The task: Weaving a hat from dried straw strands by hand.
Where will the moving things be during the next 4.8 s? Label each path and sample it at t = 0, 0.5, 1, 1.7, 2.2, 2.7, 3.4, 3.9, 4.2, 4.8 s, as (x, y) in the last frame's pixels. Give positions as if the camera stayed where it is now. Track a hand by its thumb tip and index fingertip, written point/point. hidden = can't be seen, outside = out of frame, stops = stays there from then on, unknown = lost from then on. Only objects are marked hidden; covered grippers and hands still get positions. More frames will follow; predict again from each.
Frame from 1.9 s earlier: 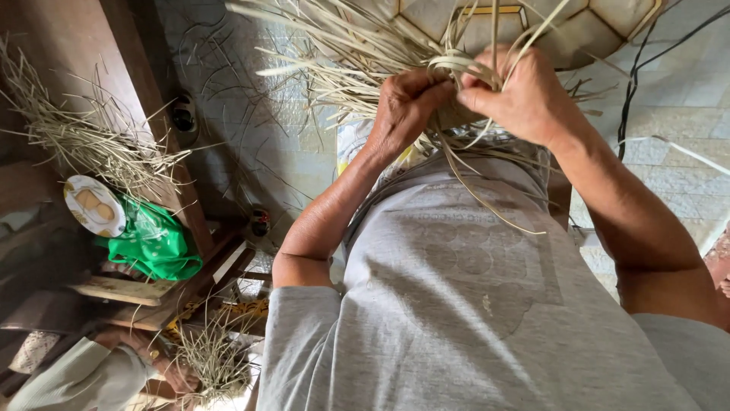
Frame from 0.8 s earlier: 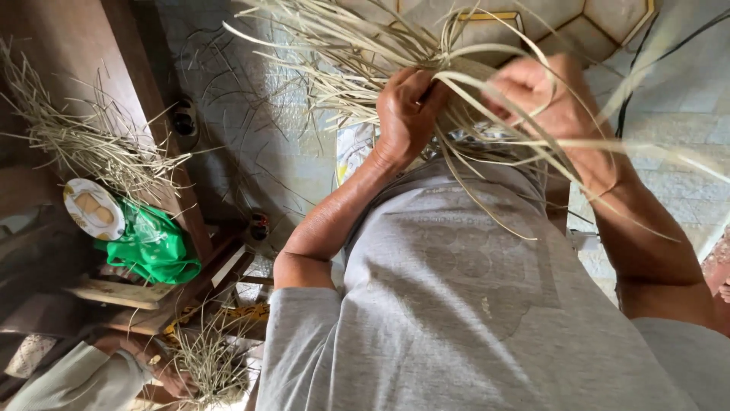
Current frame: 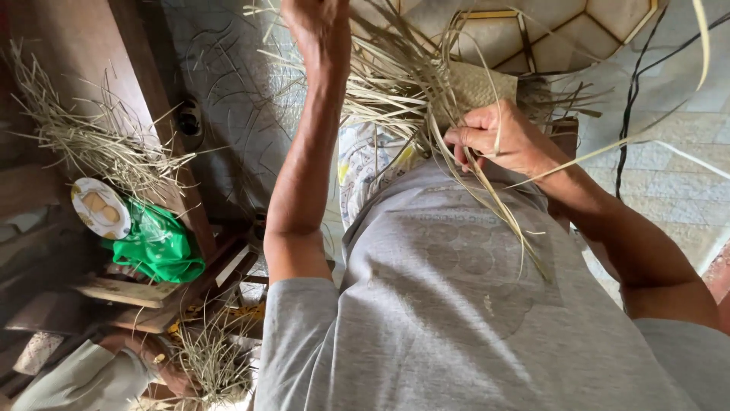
left hand: outside (434, 89)/(431, 102) (452, 96)/(430, 123) (444, 92)/(437, 90) (442, 94)/(431, 91) (449, 78)/(445, 88) (453, 193)/(471, 190) (423, 104)/(425, 97) (419, 109)/(420, 114) (426, 113)/(429, 114)
right hand: (444, 137)/(458, 157) (454, 136)/(455, 149) (565, 213)/(534, 200) (494, 81)/(484, 83) (451, 91)/(450, 83) (410, 173)/(418, 182) (461, 126)/(460, 131) (456, 126)/(455, 132) (453, 130)/(454, 134) (431, 92)/(427, 87)

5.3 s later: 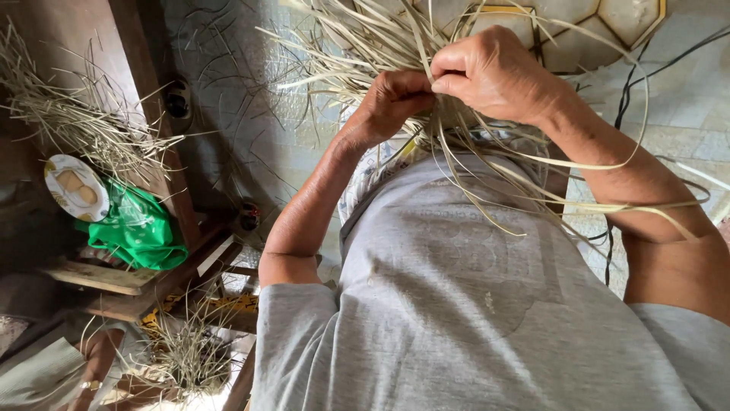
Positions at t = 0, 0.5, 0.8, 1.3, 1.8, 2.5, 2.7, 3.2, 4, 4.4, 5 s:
partly woven straw hat with loose strands: (443, 85) (445, 82) (446, 80) (452, 77) stops
left hand: (433, 105)/(441, 102) (438, 101)/(441, 94) (435, 94)/(445, 88) (444, 98)/(447, 98) (447, 98)/(451, 88) (444, 99)/(450, 100) (448, 100)/(452, 94) (449, 90)/(449, 94) (458, 105)/(456, 103) (450, 99)/(452, 102) (446, 86)/(452, 91)
right hand: (441, 84)/(439, 85) (438, 68)/(437, 68) (440, 106)/(442, 102) (454, 109)/(462, 111) (460, 121)/(462, 124) (471, 56)/(503, 65) (455, 76)/(444, 53) (452, 119)/(450, 116) (480, 94)/(455, 84) (473, 75)/(476, 79) (464, 109)/(473, 109)

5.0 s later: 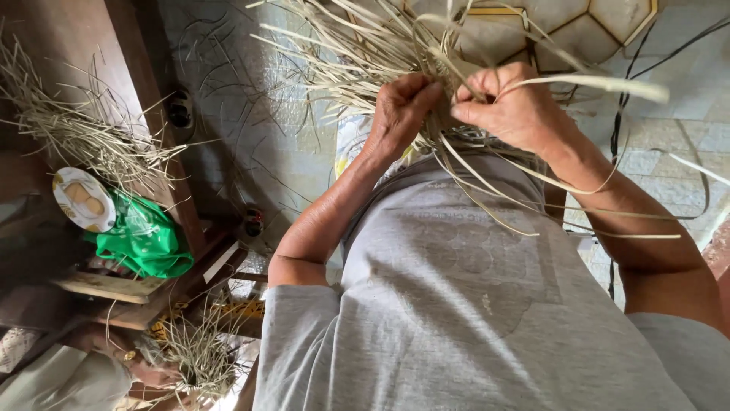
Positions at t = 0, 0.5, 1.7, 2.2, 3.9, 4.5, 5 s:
partly woven straw hat with loose strands: (445, 80) (449, 81) (445, 82) (446, 80) (430, 78) (436, 75) (440, 76)
right hand: (458, 113)/(466, 113) (468, 118)/(469, 124) (464, 86)/(456, 80) (458, 110)/(468, 108) (459, 152)/(454, 153) (445, 135)/(445, 144) (429, 144)/(444, 164)

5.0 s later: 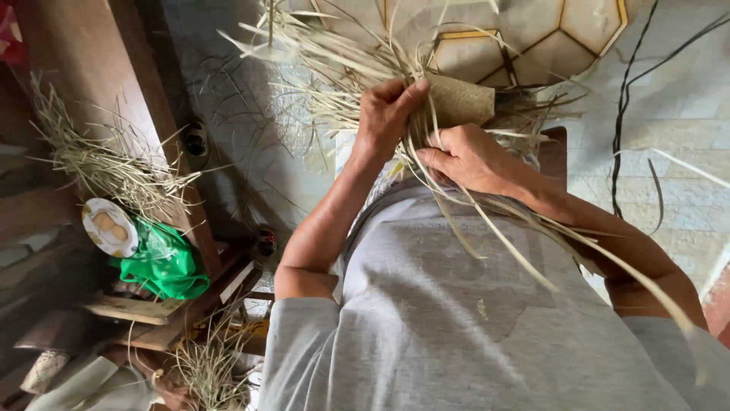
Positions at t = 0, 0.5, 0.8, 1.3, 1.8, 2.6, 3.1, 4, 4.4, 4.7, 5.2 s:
partly woven straw hat with loose strands: (429, 94) (433, 9) (437, 36) (438, 32) (450, 36) (454, 39) (454, 35) (456, 28) (464, 34) (458, 33) (453, 35)
left hand: (421, 87)/(409, 112) outside (427, 83)/(425, 87) (452, 93)/(448, 91) (452, 78)/(457, 69) (451, 72)/(452, 65) (451, 64)/(447, 59) (441, 60)/(440, 64) (450, 47)/(442, 74) (387, 50)/(415, 64) (425, 74)/(419, 70)
right hand: (423, 158)/(439, 176) outside/(449, 13) (436, 157)/(468, 158) (419, 59)/(419, 59) (465, 63)/(466, 52) (477, 67)/(479, 50) (469, 44)/(462, 51) (438, 81)/(440, 78) (377, 237)/(375, 237) (481, 57)/(475, 43) (488, 53)/(480, 47)

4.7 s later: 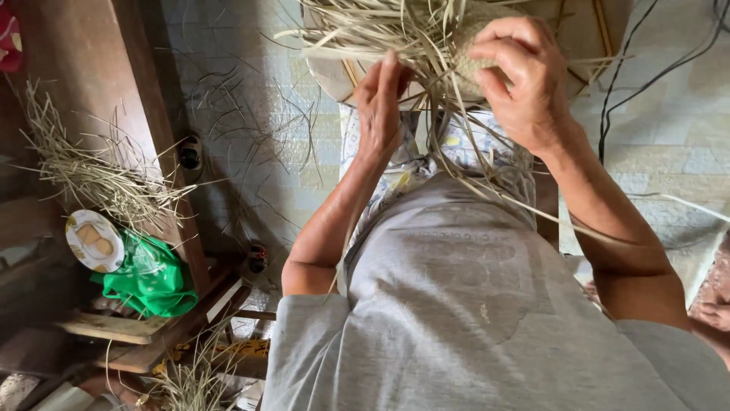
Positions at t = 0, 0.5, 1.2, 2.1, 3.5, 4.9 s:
partly woven straw hat with loose strands: (456, 48) (452, 49) (453, 55) (454, 55) (474, 54) (471, 48)
left hand: (390, 62)/(414, 77) (425, 84)/(419, 81) (438, 94)/(441, 91) (448, 87)/(457, 82) (456, 91)/(460, 85) (456, 84)/(462, 82)
right hand: (478, 70)/(472, 56) (483, 66)/(477, 60) (476, 63)/(477, 69) (448, 67)/(452, 67) (465, 115)/(464, 121) (466, 99)/(467, 92)

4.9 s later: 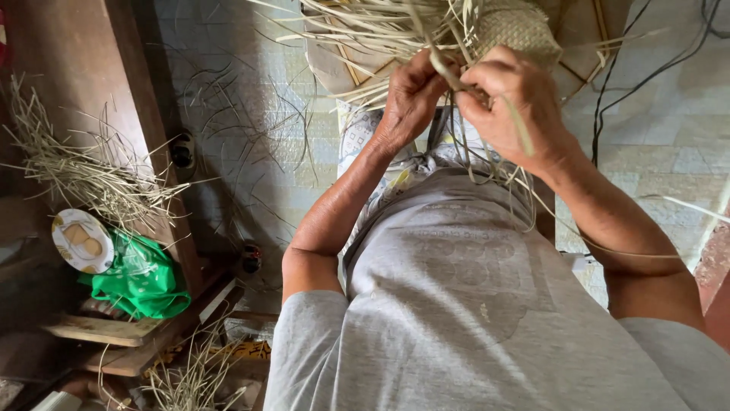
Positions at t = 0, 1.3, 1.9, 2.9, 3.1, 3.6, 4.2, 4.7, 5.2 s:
left hand: (455, 76)/(461, 73) (475, 85)/(467, 83) (472, 78)/(482, 65) (470, 82)/(466, 84) (470, 83)/(466, 78) (465, 78)/(465, 70) (464, 77)/(469, 65) (458, 73)/(454, 78) (453, 68)/(453, 69)
right hand: (465, 91)/(466, 85) (492, 74)/(473, 75) (465, 68)/(462, 56) (492, 98)/(499, 100) (485, 77)/(471, 77) (468, 79)/(441, 59) (461, 52)/(461, 58) (448, 52)/(438, 25) (474, 163)/(480, 158)

